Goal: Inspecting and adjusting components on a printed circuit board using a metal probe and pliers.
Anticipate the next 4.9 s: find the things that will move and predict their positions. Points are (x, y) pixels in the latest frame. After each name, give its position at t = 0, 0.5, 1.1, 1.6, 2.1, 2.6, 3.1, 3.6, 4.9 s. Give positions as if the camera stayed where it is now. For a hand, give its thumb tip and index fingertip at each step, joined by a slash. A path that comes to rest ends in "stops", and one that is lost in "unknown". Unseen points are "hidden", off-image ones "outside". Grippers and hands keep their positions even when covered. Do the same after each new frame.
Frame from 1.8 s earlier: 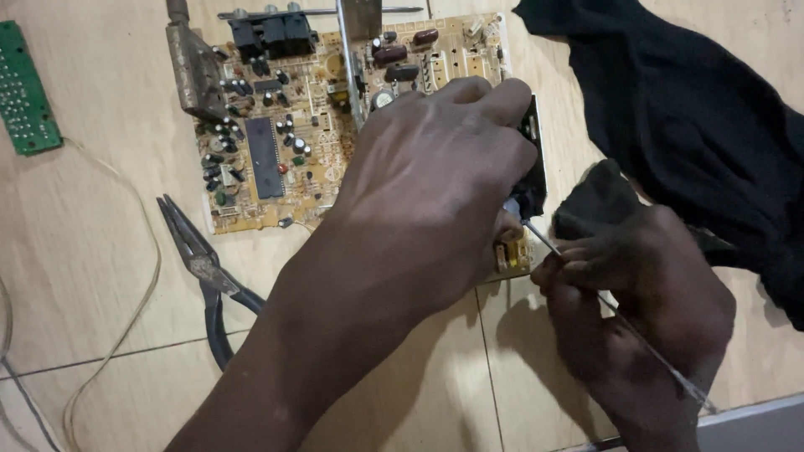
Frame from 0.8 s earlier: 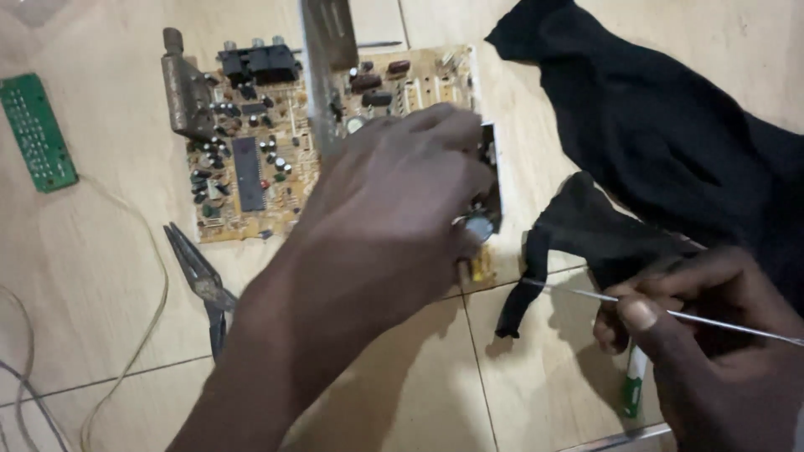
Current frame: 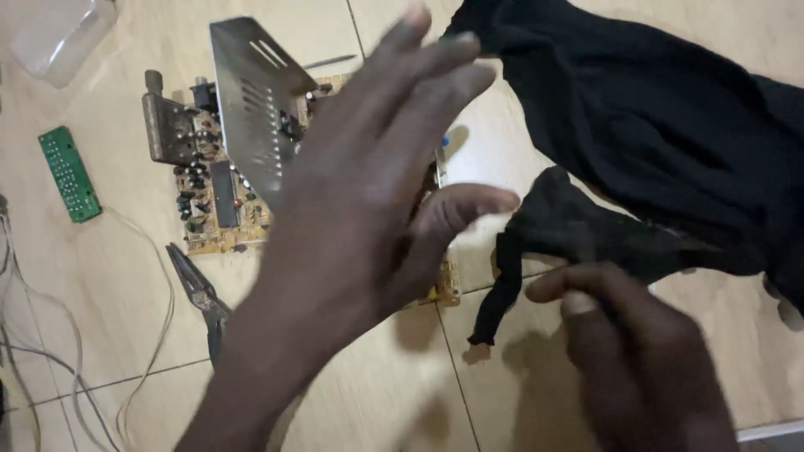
long metal needle probe: (590, 264) (536, 250) hidden hidden (673, 342) (589, 262) (597, 236) (590, 241) (563, 181)
narrow black cloth strip: (500, 291) (500, 291) (464, 269) (472, 266) (472, 266) (472, 266) (476, 252) (479, 274) (461, 233)
left hand: (518, 192)/(486, 71) (448, 119)/(467, 119) (444, 121)/(463, 116) (447, 121)/(465, 122) (450, 121)/(469, 119) (458, 124)/(473, 123) (460, 126)/(472, 122) (454, 121)/(470, 122) (413, 98)/(457, 98)
right hand: (574, 300)/(534, 304) (506, 296)/(523, 253) (462, 258)/(455, 230) (608, 241)/(561, 286) (800, 244)/(742, 284) (577, 234)/(525, 252) (566, 214)/(521, 225) (571, 208)/(519, 230) (540, 158)/(497, 191)

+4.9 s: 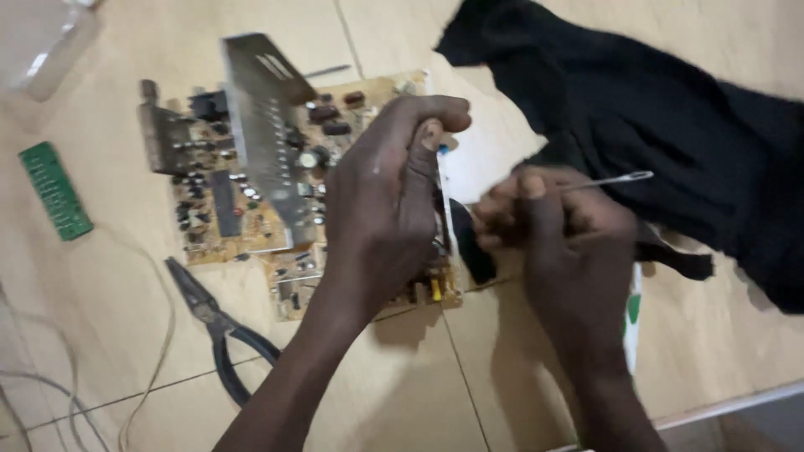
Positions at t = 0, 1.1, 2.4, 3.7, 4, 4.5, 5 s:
long metal needle probe: (559, 191) (514, 140) (470, 251) (482, 209) (481, 214) (491, 220) (478, 215)
narrow black cloth strip: (467, 241) (451, 243) (402, 217) hidden hidden hidden hidden
left hand: (429, 122)/(464, 119) (382, 137)/(410, 121) (381, 137)/(406, 111) (387, 134)/(413, 116) stops
right hand: (538, 170)/(498, 200) (478, 143)/(470, 174) (451, 228)/(435, 237) (466, 198)/(449, 208) (456, 201)/(441, 228) (462, 201)/(455, 219) (446, 201)/(436, 225)

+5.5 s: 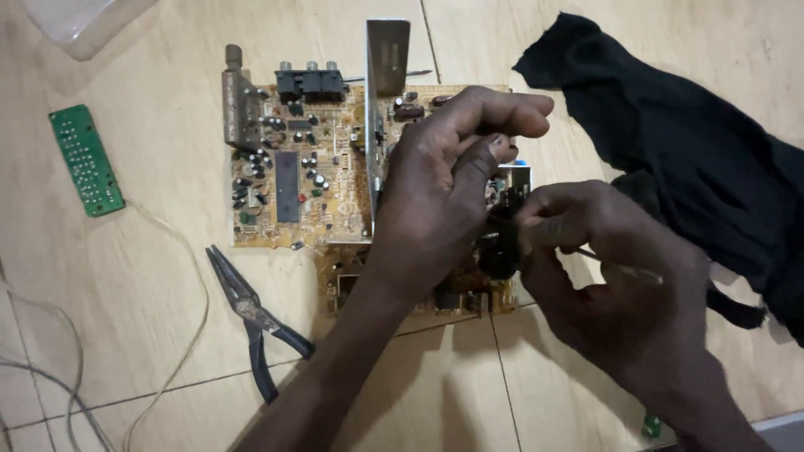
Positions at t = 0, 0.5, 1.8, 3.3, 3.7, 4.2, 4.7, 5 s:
long metal needle probe: (578, 250) (607, 182) (599, 178) (598, 217) (602, 212) (602, 224) (585, 235) (593, 233)
left hand: (508, 142)/(543, 130) (488, 150)/(531, 135) (484, 145)/(520, 123) (487, 149)/(522, 133) (484, 151)/(519, 135) (476, 154)/(512, 139) (468, 160)/(510, 136) (469, 159)/(509, 136)
right hand: (541, 232)/(532, 244) (554, 180)/(543, 187) (538, 180)/(555, 204) (537, 223)/(540, 221) (539, 224)/(531, 213) (541, 229)/(552, 233) (536, 251)/(569, 268) (539, 252)/(558, 270)

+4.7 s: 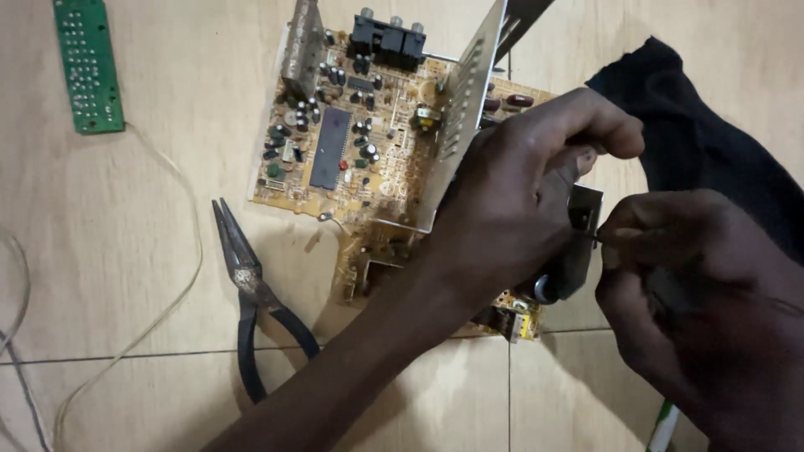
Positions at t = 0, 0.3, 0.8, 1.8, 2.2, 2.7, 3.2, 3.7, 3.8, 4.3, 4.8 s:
long metal needle probe: (691, 270) (688, 269) (685, 281) (698, 270) (719, 224) (723, 228) (730, 261) (726, 227) (732, 230) (728, 207) (705, 231)
left hand: (573, 159)/(637, 143) (575, 158)/(637, 141) (569, 167)/(638, 143) (581, 159)/(638, 147) (574, 167)/(647, 147) (580, 163)/(645, 146) (592, 155)/(646, 147) (591, 155)/(649, 143) (591, 158)/(650, 148) (592, 161)/(647, 148) (595, 174)/(655, 157)
right hand: (618, 276)/(663, 302) (612, 278)/(636, 301) (607, 274)/(613, 259) (639, 268)/(641, 290) (663, 205)/(656, 219) (641, 226)/(663, 212) (659, 247)/(648, 260) (677, 211)/(685, 213) (651, 213)/(654, 231) (639, 200)/(659, 206) (658, 212)/(637, 218)

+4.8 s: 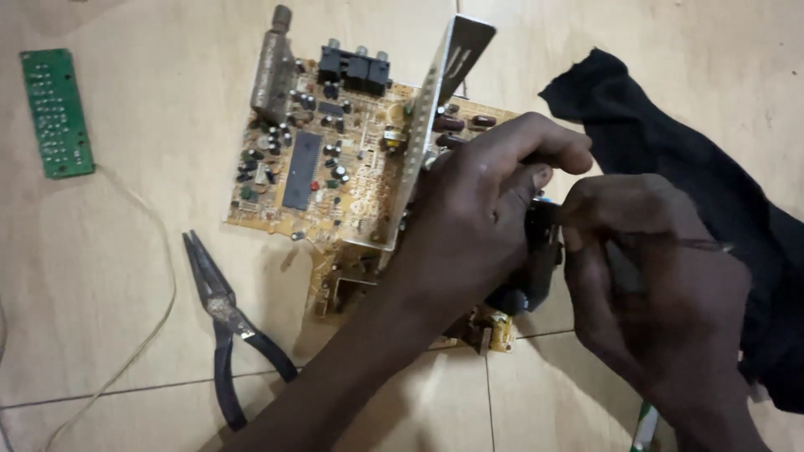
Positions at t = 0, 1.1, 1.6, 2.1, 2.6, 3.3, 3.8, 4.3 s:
long metal needle probe: (641, 236) (636, 223) (584, 250) (749, 312) (692, 321) (666, 280) (723, 297) (753, 336)
narrow black cloth strip: hidden hidden hidden (551, 276) (551, 276) (567, 272) (576, 281) (585, 312)
left hand: (539, 187)/(587, 170) (502, 213)/(574, 185) (517, 203)/(561, 191) (531, 173)/(582, 178) (487, 299)/(532, 291) (495, 268)/(530, 249) (498, 263)/(519, 276) (444, 254)/(497, 266)
right hand: (600, 220)/(581, 227) (574, 221)/(582, 215) (559, 255)/(546, 263) (802, 318)/(777, 317) (653, 304)/(684, 327) (627, 267)/(660, 289) (695, 282)/(721, 307) (730, 321)/(758, 346)

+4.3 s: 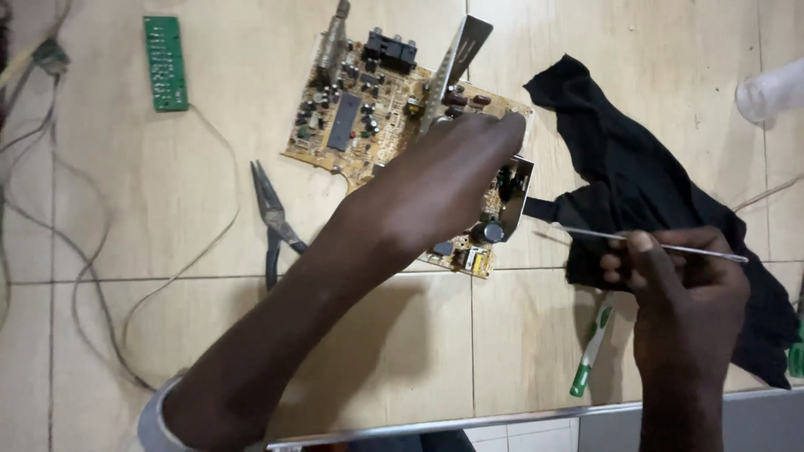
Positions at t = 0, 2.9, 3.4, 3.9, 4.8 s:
long metal needle probe: (649, 242) hidden (632, 64) (606, 58) (588, 88)
large tan circuit board with heat sinks: (410, 159) (418, 151) (418, 151) (418, 151) (425, 111)
narrow black cloth strip: (540, 210) (498, 112) (514, 108) (526, 102) (510, 144)
right hand: (637, 234)/(653, 249) (533, 106)/(520, 95) (631, 53)/(610, 89) (591, 52)/(569, 95) (577, 92)/(571, 89)

